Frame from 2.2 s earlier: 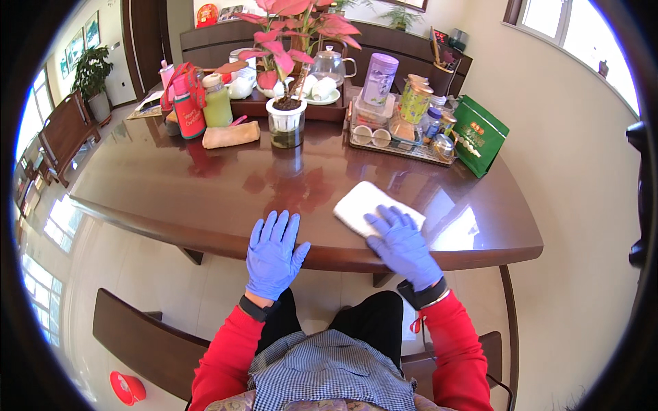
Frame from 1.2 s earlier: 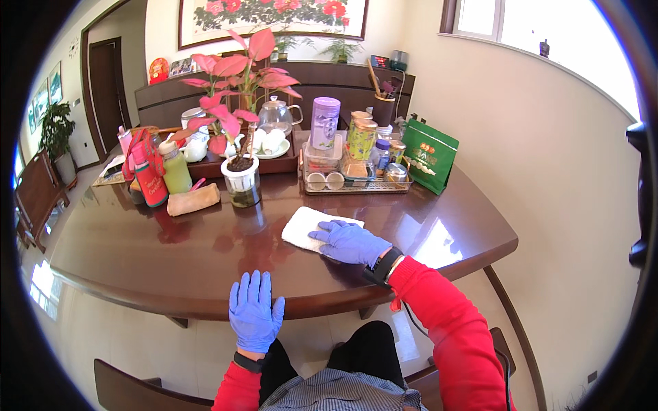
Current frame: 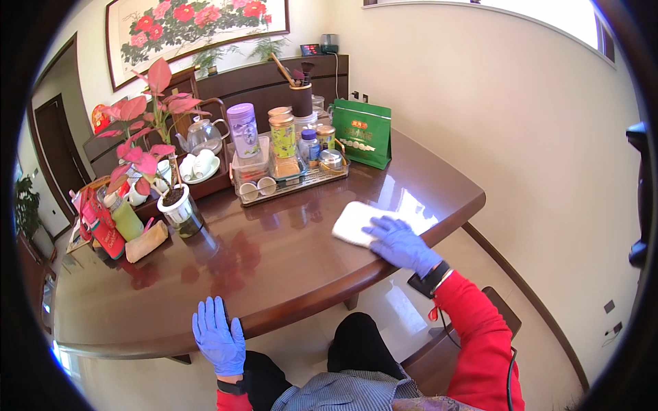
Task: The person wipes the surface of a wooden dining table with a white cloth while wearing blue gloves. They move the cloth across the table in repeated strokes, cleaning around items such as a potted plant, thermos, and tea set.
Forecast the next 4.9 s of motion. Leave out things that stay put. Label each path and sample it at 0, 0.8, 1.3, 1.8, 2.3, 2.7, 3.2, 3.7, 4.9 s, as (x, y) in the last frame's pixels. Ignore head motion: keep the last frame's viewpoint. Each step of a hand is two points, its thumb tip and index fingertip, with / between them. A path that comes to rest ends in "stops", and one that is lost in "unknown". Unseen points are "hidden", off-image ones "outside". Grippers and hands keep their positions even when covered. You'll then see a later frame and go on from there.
white cloth: (367, 225) (372, 233) (448, 196) (451, 197) (466, 187) (466, 189) (435, 212) (360, 261) (399, 233)
right hand: (373, 247)/(365, 229) (375, 254)/(369, 237) (442, 204)/(445, 194) (447, 208)/(452, 199) (460, 195)/(466, 190) (463, 199)/(468, 191) (431, 230)/(437, 215) (361, 291)/(358, 269) (397, 255)/(398, 236)

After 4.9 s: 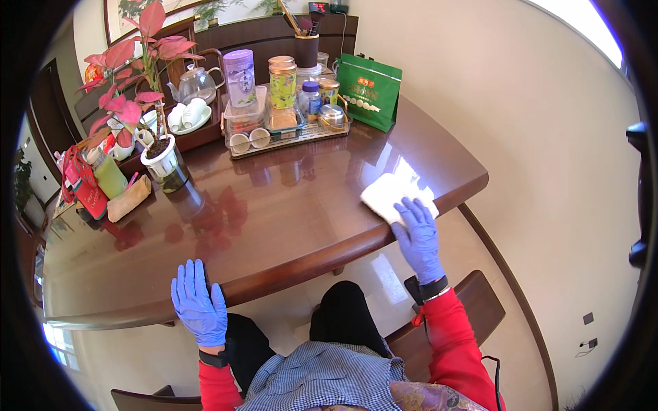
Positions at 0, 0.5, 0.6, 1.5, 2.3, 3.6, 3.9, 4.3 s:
white cloth: (398, 201) (330, 231) (344, 226) (348, 223) (341, 222) (412, 197) (395, 202) (382, 204)
right hand: (394, 225)/(397, 205) (332, 262)/(327, 237) (344, 256)/(342, 231) (351, 251)/(347, 228) (342, 249)/(339, 228) (411, 217)/(414, 200) (395, 226)/(396, 208) (386, 227)/(383, 210)

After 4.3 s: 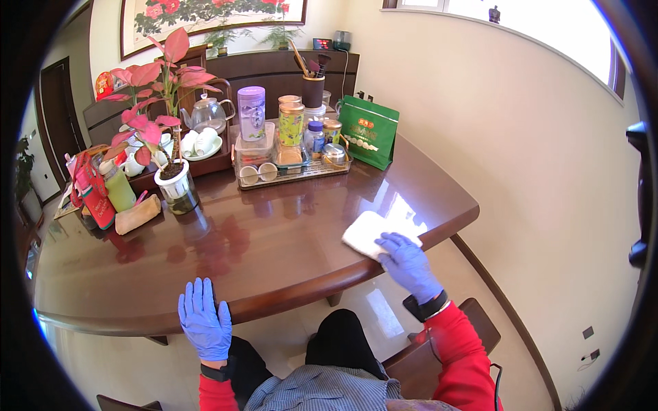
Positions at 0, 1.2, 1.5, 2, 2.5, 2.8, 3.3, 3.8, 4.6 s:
white cloth: (378, 236) (355, 222) (328, 251) (339, 227) (350, 238) (327, 233) (346, 241) (319, 259) (266, 253)
right hand: (382, 257)/(379, 241) (360, 240)/(356, 226) (340, 273)/(330, 257) (343, 245)/(337, 231) (358, 258)/(349, 242) (332, 252)/(323, 238) (353, 261)/(342, 246) (332, 279)/(319, 265) (276, 274)/(264, 257)

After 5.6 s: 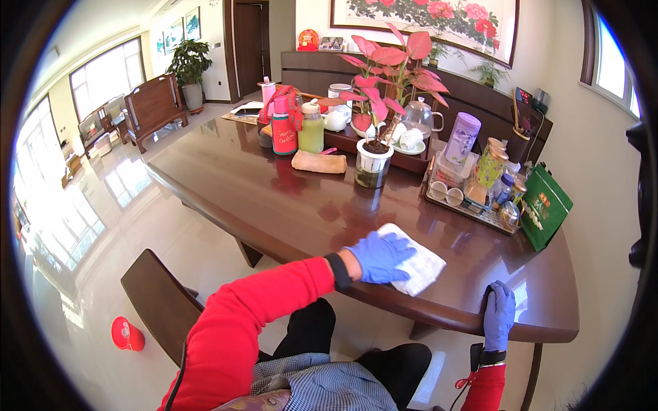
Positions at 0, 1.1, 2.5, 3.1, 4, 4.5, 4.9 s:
white cloth: (407, 259) (310, 202) (257, 181) (294, 207) (269, 209) (315, 227) (298, 199)
left hand: (407, 277)/(411, 250) (319, 210)/(315, 195) (271, 184)/(269, 171) (305, 219)/(311, 199) (280, 220)/(283, 201) (326, 242)/(331, 220) (312, 208)/(311, 191)

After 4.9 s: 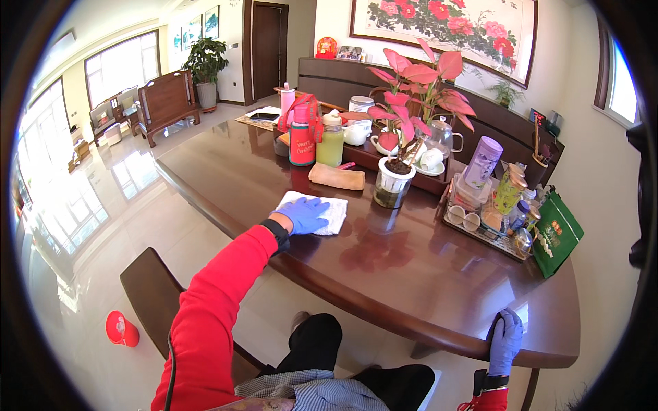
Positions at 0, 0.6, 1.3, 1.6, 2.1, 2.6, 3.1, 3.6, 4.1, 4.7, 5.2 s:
white cloth: (313, 213) (332, 205) (333, 238) (276, 220) (315, 251) (275, 225) (248, 192) (294, 219) (349, 245) (396, 230) (391, 268)
left hand: (326, 223)/(326, 205) (345, 215)/(345, 199) (340, 255)/(347, 233) (286, 232)/(289, 211) (323, 267)/(330, 243) (283, 235)/(285, 215) (262, 195)/(258, 184) (303, 231)/(308, 213) (358, 264)/(365, 243) (413, 246)/(412, 227) (395, 287)/(407, 265)

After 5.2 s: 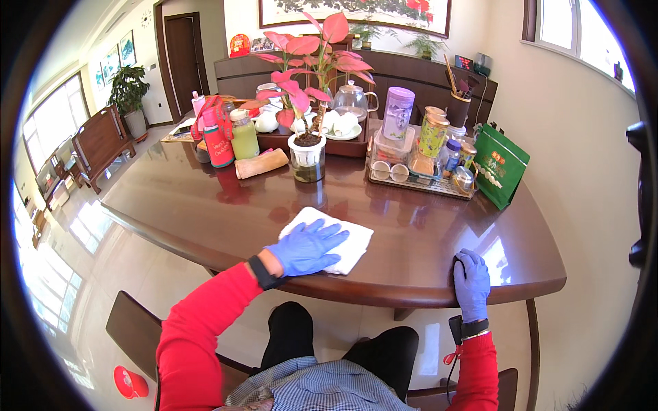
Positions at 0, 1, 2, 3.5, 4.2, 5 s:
white cloth: (327, 239) (273, 249) (281, 259) (267, 248) (311, 234) (339, 213)
left hand: (337, 257)/(343, 232) (283, 265)/(285, 238) (294, 274)/(292, 247) (284, 258)/(279, 235) (324, 249)/(325, 224) (354, 223)/(351, 203)

